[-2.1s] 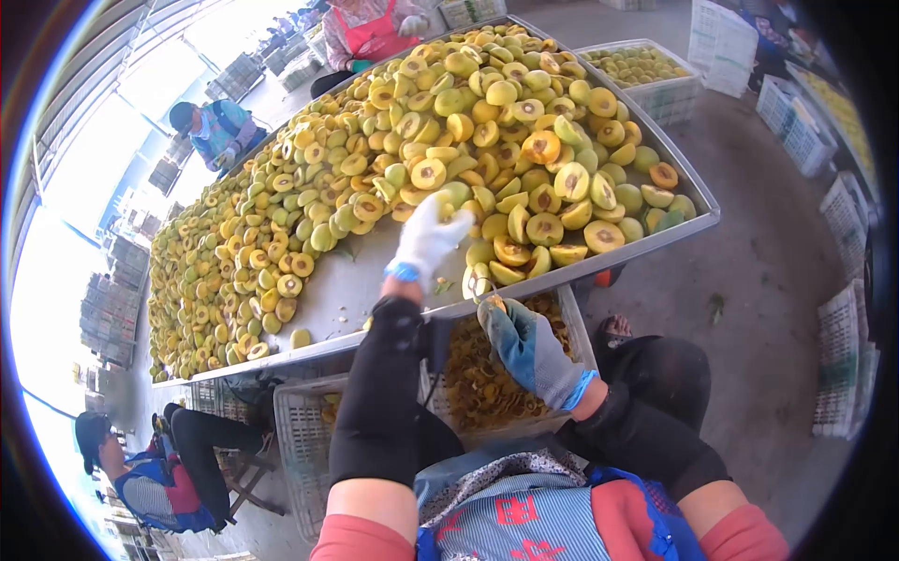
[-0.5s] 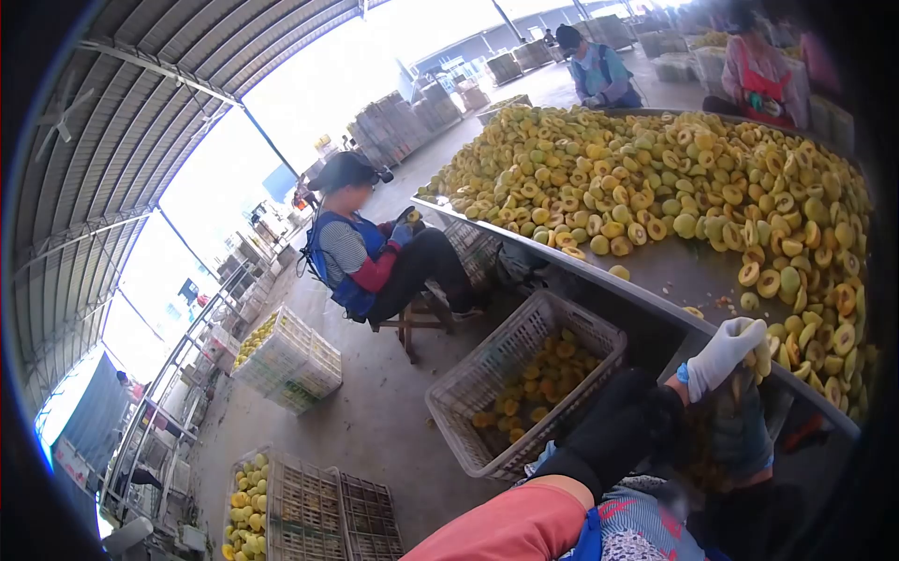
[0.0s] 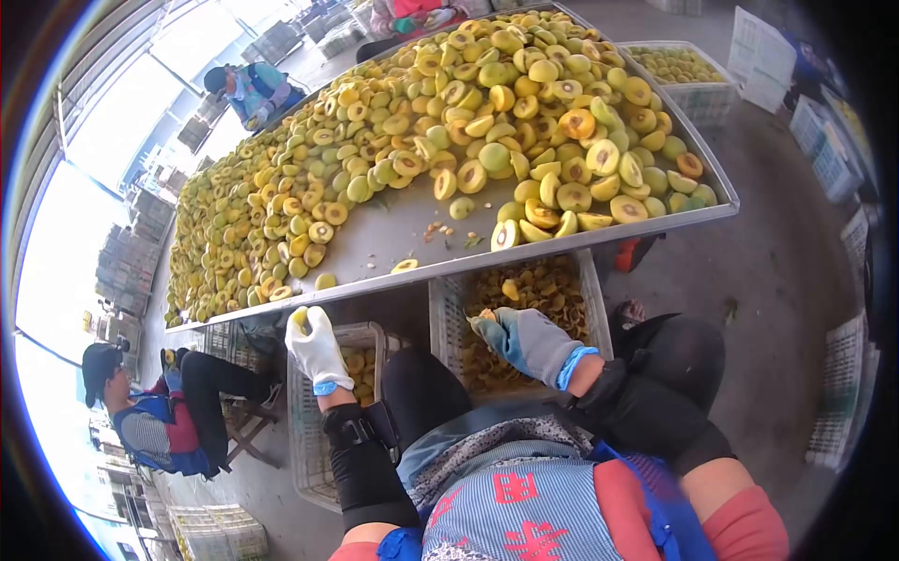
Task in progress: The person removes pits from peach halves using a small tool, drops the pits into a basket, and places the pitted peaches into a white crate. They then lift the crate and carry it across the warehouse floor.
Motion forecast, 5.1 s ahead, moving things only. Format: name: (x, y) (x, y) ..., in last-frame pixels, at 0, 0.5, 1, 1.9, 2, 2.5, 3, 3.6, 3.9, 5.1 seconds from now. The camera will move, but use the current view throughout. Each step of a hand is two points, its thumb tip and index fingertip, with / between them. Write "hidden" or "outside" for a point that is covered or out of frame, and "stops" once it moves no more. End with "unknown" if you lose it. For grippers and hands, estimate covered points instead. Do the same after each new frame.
pitting tool with wooden handle: (486, 316) (521, 291) (525, 258) (490, 293) (486, 297) (464, 318) (505, 332) (445, 307) (423, 308) hidden
white crate of pitted peaches: (340, 410) (340, 410) (340, 410) (340, 410) (340, 410) (340, 410) (340, 410) (315, 413) (289, 397) hidden
yellow peach half: hidden (506, 203) (461, 190) (466, 274) (463, 287) (452, 300) (307, 366) hidden hidden hidden
left hand: (321, 301)/(320, 299) (524, 210)/(506, 203) (473, 201)/(472, 189) (441, 249)/(474, 273) (440, 260)/(469, 290) (421, 269)/(455, 292) (290, 356)/(300, 350) (376, 453)/(379, 456) (377, 459)/(379, 457) outside
right hand: (482, 325)/(491, 329) (516, 298)/(533, 303) (518, 268)/(526, 274) (468, 311)/(463, 323) (472, 308)/(477, 341) (477, 326)/(473, 348) (502, 345)/(515, 334) (442, 314)/(452, 307) (420, 317)/(431, 312) unknown

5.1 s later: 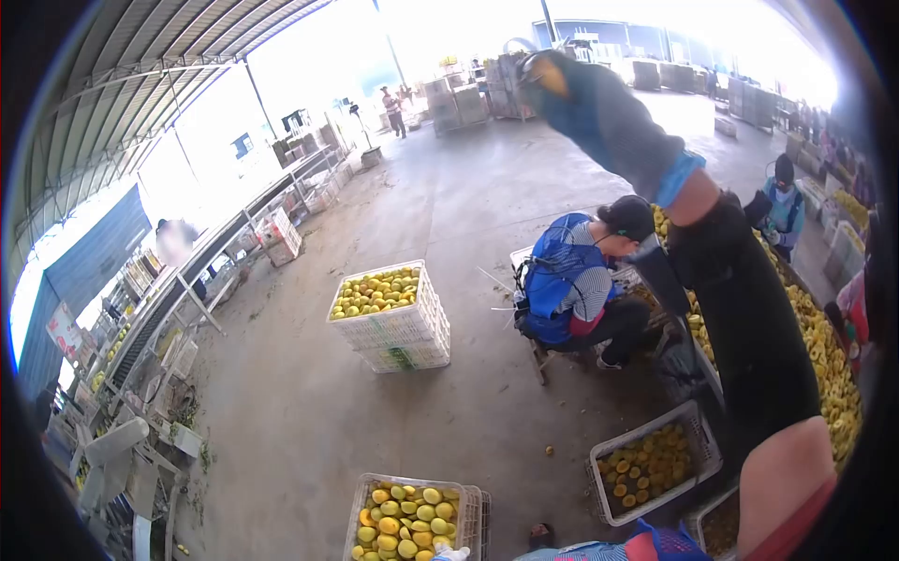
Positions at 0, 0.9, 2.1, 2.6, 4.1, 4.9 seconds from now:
pitting tool with wooden handle: (541, 70) (468, 257) (481, 165) (458, 158) (439, 136) (430, 158)
left hand: (460, 543)/(441, 535) (428, 360)/(421, 362) (400, 271)/(397, 278) (418, 205)/(418, 212) (407, 169)/(401, 175) (410, 162)/(409, 166)
right hand: (527, 114)/(528, 112) (464, 260)/(468, 266) (475, 168)/(476, 171) (453, 160)/(455, 163) (438, 136)/(440, 139) (431, 159)/(433, 160)

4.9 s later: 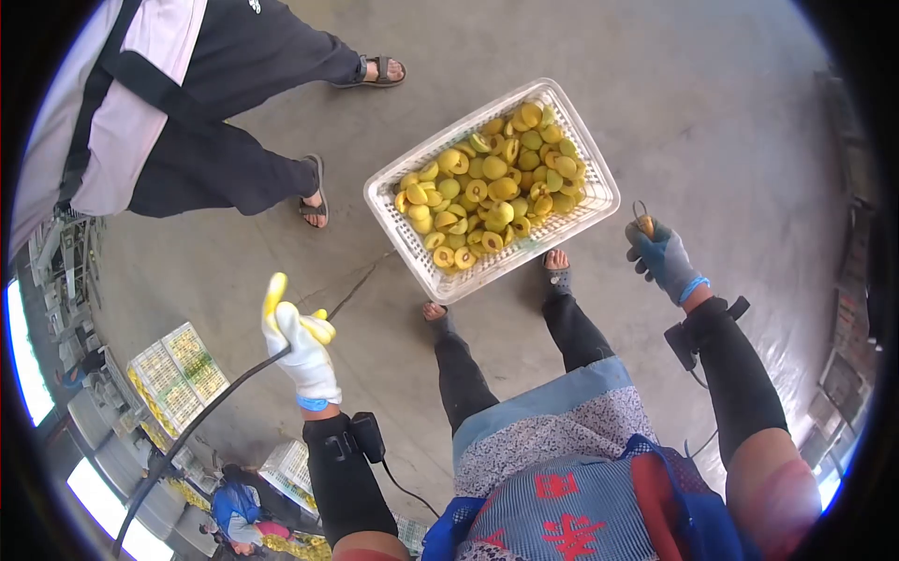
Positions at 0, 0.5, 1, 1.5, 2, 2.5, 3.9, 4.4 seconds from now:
pitting tool with wooden handle: (643, 222) (624, 230) (591, 134) (530, 169) (364, 279) (124, 406) (129, 463) (132, 461)
white crate with green paint mark: (492, 189) (492, 189) (481, 199) (467, 231) (302, 483) (202, 508) (163, 491) (162, 486)
left hand: (277, 310)/(276, 287) (362, 195)/(349, 181) (403, 246)/(394, 247) (374, 269)/(375, 271) (288, 558)/(302, 547) outside/(231, 554) (173, 512)/(177, 508) (173, 506)/(177, 503)
right hand: (627, 236)/(627, 244) (614, 233)/(613, 238) (581, 142)/(581, 145) (597, 177)/(600, 181) (363, 288)/(369, 280) (141, 416)/(141, 404) (134, 465)/(133, 459) (136, 464)/(136, 459)

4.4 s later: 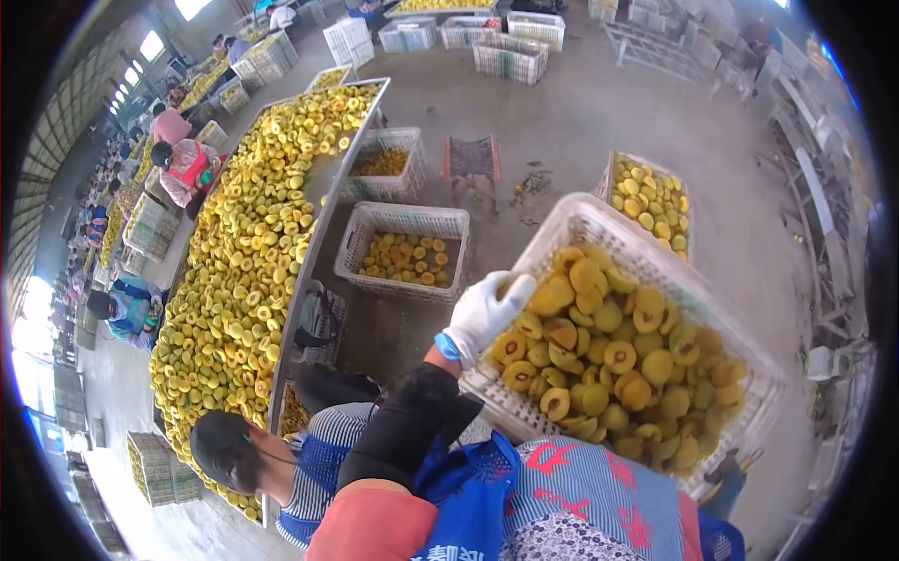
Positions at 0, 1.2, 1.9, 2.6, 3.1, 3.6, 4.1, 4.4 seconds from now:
pitting tool with wooden handle: (747, 463) (611, 50) (508, 18) (370, 80) (347, 72) (334, 49) (331, 58) (328, 65)
white crate with green paint mark: (622, 351) (499, 60) (430, 57) (333, 135) (330, 142) (307, 136) (303, 138) (287, 124)
left hand: (527, 281)/(513, 279) (437, 35)/(433, 52) (367, 65)/(366, 84) (275, 185)/(278, 195) (329, 174)/(335, 174) (268, 158)/(266, 172) (273, 149)/(258, 174) (240, 128)/(227, 145)
right hand: (730, 458)/(730, 449) (598, 59)/(596, 59) (496, 28)/(493, 28) (367, 87)/(369, 87) (345, 78)/(347, 80) (329, 51)/(328, 53) (368, 86)/(367, 88) (325, 71)/(326, 75)

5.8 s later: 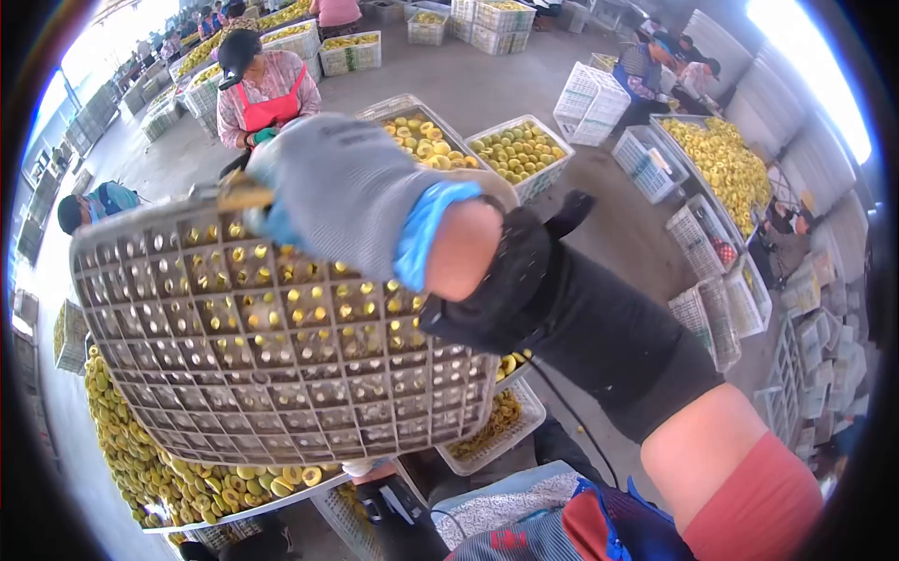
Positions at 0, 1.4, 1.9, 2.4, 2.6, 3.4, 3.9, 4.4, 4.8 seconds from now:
pitting tool with wooden handle: (239, 196) (639, 350) (585, 410) (518, 468) (515, 465) (502, 450) (517, 442) (495, 419) (498, 423)
white crate with green paint mark: (288, 337) (625, 353) (634, 354) stops
white crate of pitted peaches: (358, 516) (358, 516) (386, 513) (383, 523) (382, 521) (384, 508) stops
white basket of peach pits: (492, 425) (492, 425) (492, 425) (492, 425) (478, 428) (477, 415) (477, 402) stops
small folding stool: (530, 510) (530, 510) (532, 523) (513, 490) hidden hidden hidden hidden hidden
yellow peach half: hidden hidden hidden hidden hidden (383, 442) (383, 442) (421, 412) (464, 417)
left hand: (332, 429)/(342, 412) (547, 403)/(536, 402) (443, 504)/(425, 506) (434, 511)/(425, 510) (435, 512)/(425, 510) (420, 483)/(411, 480) (415, 479)/(401, 475) (454, 426)/(440, 418) (485, 424)/(479, 413)
right hand: (279, 217)/(285, 197) (637, 355)/(632, 354) (536, 496)/(532, 497) (521, 462)/(520, 460) (500, 435)/(498, 429) (505, 458)/(501, 451) (513, 453)/(511, 444) (501, 430)/(492, 428) (501, 434)/(498, 423)

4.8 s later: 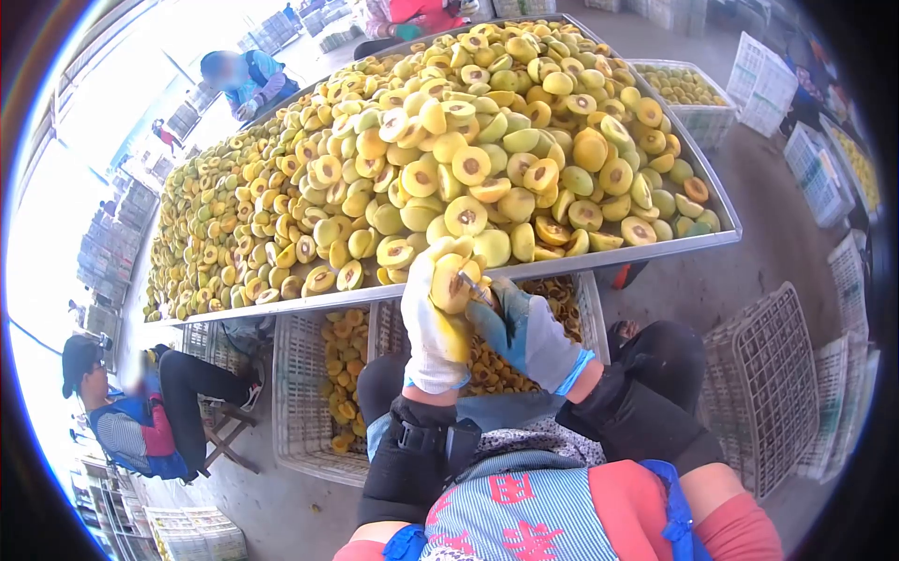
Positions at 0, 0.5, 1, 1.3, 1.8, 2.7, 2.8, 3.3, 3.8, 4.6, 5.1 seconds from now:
pitting tool with wooden handle: (480, 292) (458, 311) (461, 333) (473, 332) (477, 311) (493, 335) (478, 325) (478, 287) (430, 372) (537, 351) (487, 320)
yellow peach half: (452, 283) (427, 300) (435, 318) (460, 305) (466, 299) (343, 322) hidden hidden hidden hidden hidden
yellow peach half: (396, 252) (396, 252) (396, 252) (396, 252) (396, 252) (396, 252) (396, 252) (389, 248) (276, 156) (448, 333) (473, 314)
left hand: (442, 257)/(447, 239) (401, 280)/(425, 256) (446, 303)/(451, 285) (441, 273)/(472, 278) (455, 259)/(488, 279) (320, 294)/(325, 295) (298, 293)/(280, 296) (408, 246)/(391, 237) (264, 144)/(264, 170) (408, 306)/(446, 300) (443, 278)/(469, 267)
right hand: (472, 313)/(485, 298) (450, 339)/(465, 317) (457, 366)/(469, 341) (466, 353)/(477, 343) (475, 317)/(478, 335) (499, 315)/(484, 363) (482, 321)/(479, 361) (472, 302)/(473, 304) (411, 370)/(393, 369) (520, 370)/(520, 374) (483, 339)/(495, 337)

